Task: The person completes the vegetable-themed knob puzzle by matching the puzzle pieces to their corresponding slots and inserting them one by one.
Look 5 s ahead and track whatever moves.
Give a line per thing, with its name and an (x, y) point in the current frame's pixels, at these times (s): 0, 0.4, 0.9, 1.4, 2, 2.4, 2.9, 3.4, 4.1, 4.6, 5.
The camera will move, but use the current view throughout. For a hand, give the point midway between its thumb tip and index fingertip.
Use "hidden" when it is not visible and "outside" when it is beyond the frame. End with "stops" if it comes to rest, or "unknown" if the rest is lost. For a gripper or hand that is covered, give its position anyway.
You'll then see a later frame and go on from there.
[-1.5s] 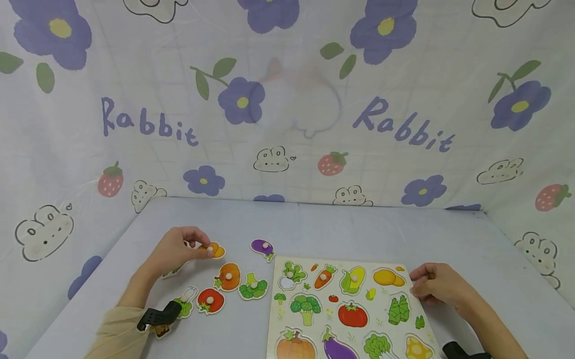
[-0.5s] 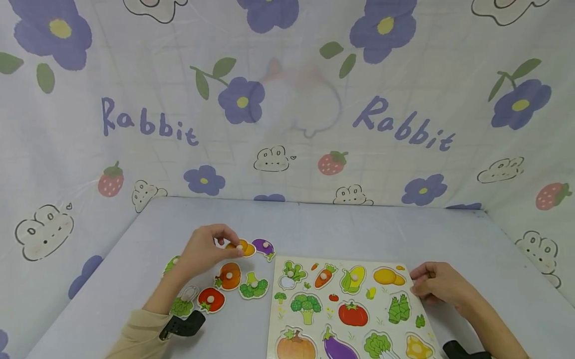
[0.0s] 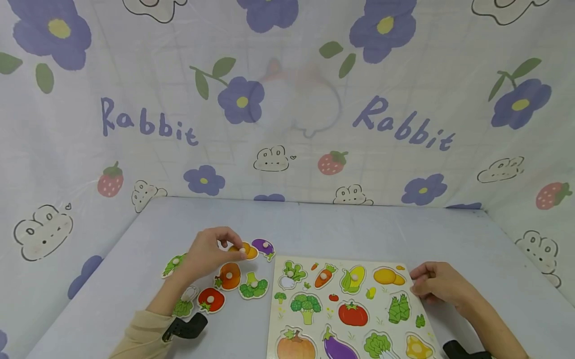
orange-yellow potato puzzle piece: (243, 251) (246, 255) (272, 263) (340, 267) (382, 273) (391, 277) stops
left hand: (253, 245) (257, 247) (282, 255) (342, 259) (380, 261) (387, 264) (386, 264) (386, 264) (385, 264) (351, 243) (273, 254)

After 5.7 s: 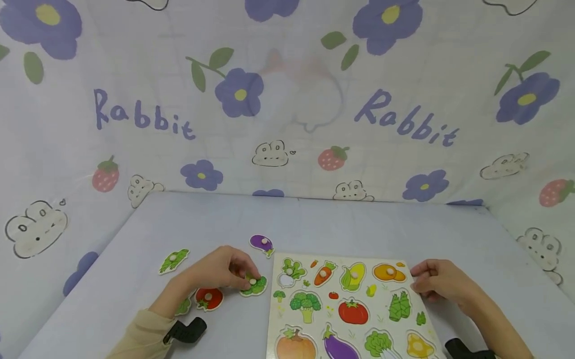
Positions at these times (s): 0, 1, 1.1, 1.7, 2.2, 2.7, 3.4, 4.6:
green broccoli puzzle piece: (252, 284) (252, 285) (253, 283) (254, 274) (259, 277) (267, 275) (285, 284) (307, 305)
left hand: (262, 273) (263, 273) (263, 271) (264, 264) (269, 268) (274, 265) (289, 270) (309, 291)

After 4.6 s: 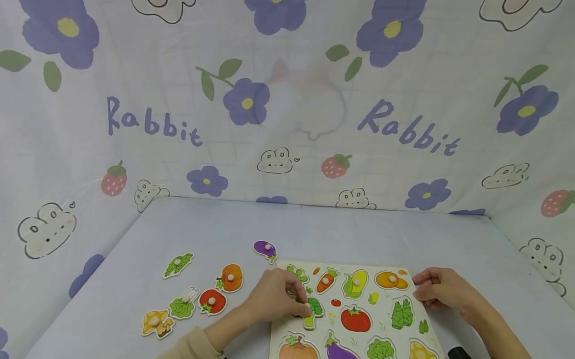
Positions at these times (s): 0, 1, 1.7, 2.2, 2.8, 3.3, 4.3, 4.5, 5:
left hand: (311, 296) (312, 296) (311, 297) (311, 297) (311, 297) (290, 288) (229, 289) (229, 289) (233, 285)

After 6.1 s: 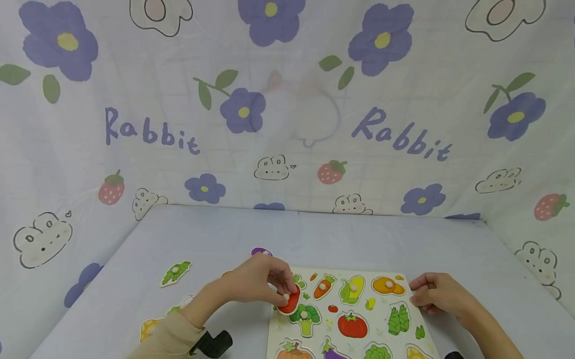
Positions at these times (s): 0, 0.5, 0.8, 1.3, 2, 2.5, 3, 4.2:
red tomato puzzle piece: (287, 298) (321, 316) (337, 323) (345, 326) (346, 324) (353, 326) stops
left hand: (295, 287) (327, 301) (340, 308) (349, 311) (346, 307) (352, 307) stops

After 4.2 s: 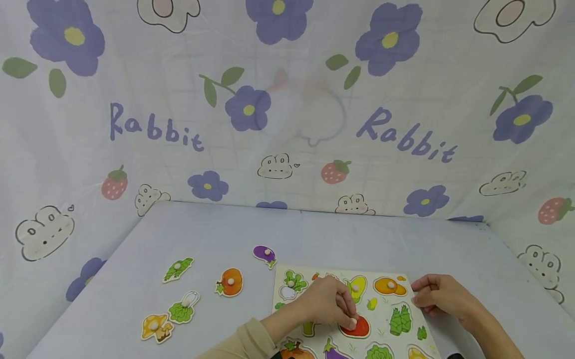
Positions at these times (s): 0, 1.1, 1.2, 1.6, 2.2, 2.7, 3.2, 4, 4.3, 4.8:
green bamboo shoot puzzle piece: (179, 269) (178, 269) (178, 268) (178, 268) (180, 268) (183, 267) (183, 266) (183, 264) (181, 259) (218, 256)
left hand: (353, 307) (195, 252) (194, 251) (190, 256) (196, 257) (197, 256) (199, 255) (198, 253) (196, 249) (230, 247)

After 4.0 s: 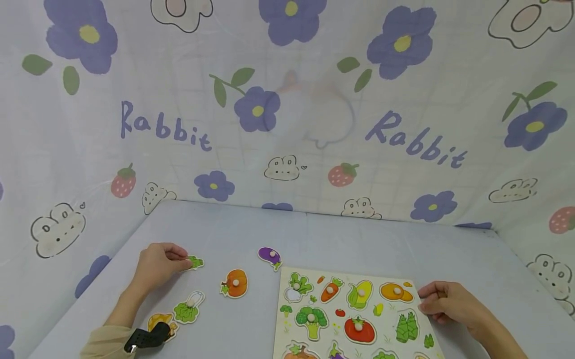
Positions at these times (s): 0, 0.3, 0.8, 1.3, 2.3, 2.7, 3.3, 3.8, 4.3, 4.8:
green bamboo shoot puzzle piece: (189, 263) (186, 259) (224, 257) (293, 286) (386, 323) (389, 324) (405, 326) stops
left hand: (203, 253) (201, 249) (235, 248) (298, 272) (384, 303) (388, 304) (405, 307) stops

